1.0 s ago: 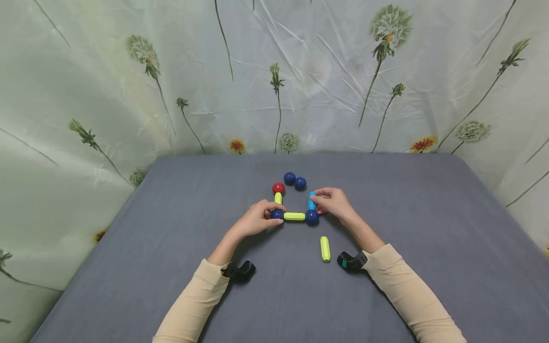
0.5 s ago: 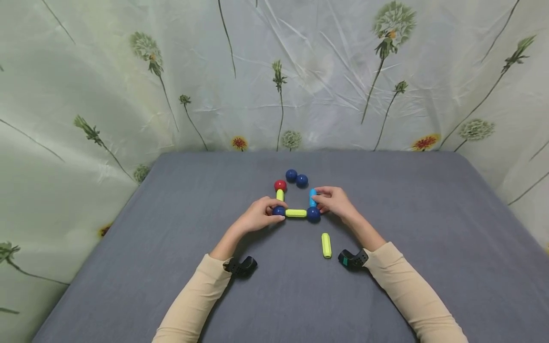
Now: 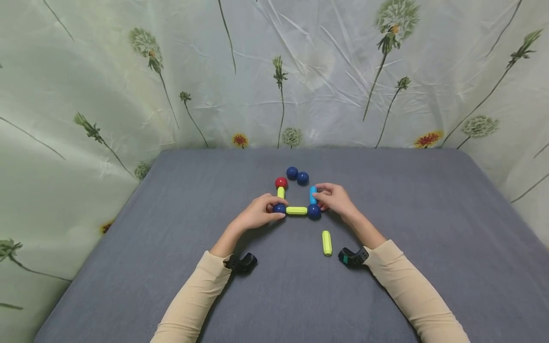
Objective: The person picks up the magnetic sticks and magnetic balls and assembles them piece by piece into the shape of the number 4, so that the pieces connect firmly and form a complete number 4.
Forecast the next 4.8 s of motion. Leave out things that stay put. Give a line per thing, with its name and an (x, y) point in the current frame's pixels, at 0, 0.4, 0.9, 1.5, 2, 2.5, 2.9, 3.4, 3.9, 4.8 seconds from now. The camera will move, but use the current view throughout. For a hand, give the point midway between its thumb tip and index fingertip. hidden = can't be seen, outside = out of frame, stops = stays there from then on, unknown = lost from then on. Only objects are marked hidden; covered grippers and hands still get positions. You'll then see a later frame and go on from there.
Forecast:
left hand: (283, 211) (283, 211) (284, 210) (284, 191) (298, 178) (301, 176) (303, 176) (306, 179) stops

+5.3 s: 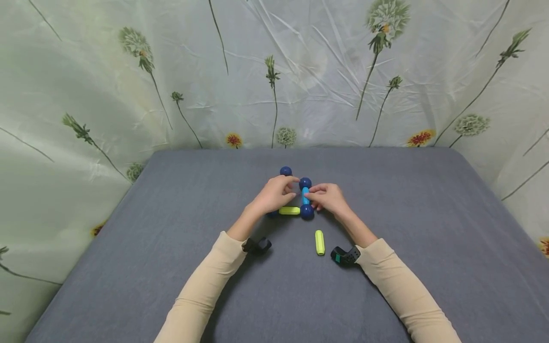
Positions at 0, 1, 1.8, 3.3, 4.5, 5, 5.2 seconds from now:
yellow-green magnetic stick: (320, 242) (320, 242) (320, 242) (320, 242) (308, 230) stops
left hand: (295, 188) (276, 208) stops
right hand: (305, 194) (305, 195) (317, 204) (317, 242) (304, 233) stops

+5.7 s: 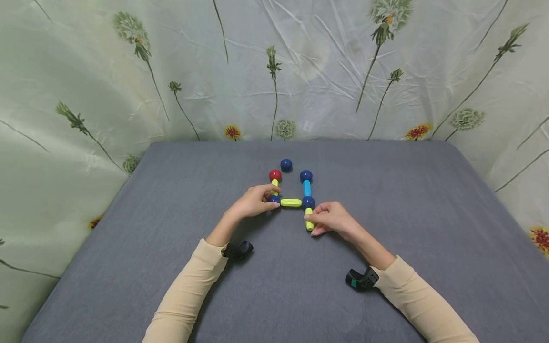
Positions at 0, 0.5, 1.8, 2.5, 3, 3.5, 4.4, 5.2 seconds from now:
dark blue magnetic ball: (287, 165) (287, 165) (287, 165) (287, 166) (285, 168) (283, 161) (264, 180) (283, 217)
left hand: (278, 200) (279, 200) (276, 166) (288, 162) (287, 166) (283, 160) (264, 180) (283, 219)
right hand: (306, 221) (307, 220) (307, 220) (308, 220) (310, 217) (311, 204) stops

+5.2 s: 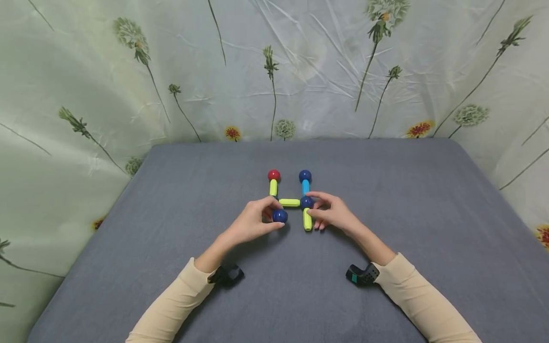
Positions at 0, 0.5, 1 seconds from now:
dark blue magnetic ball: (280, 217) (298, 233) (303, 236)
left hand: (280, 219) (299, 236) (304, 237)

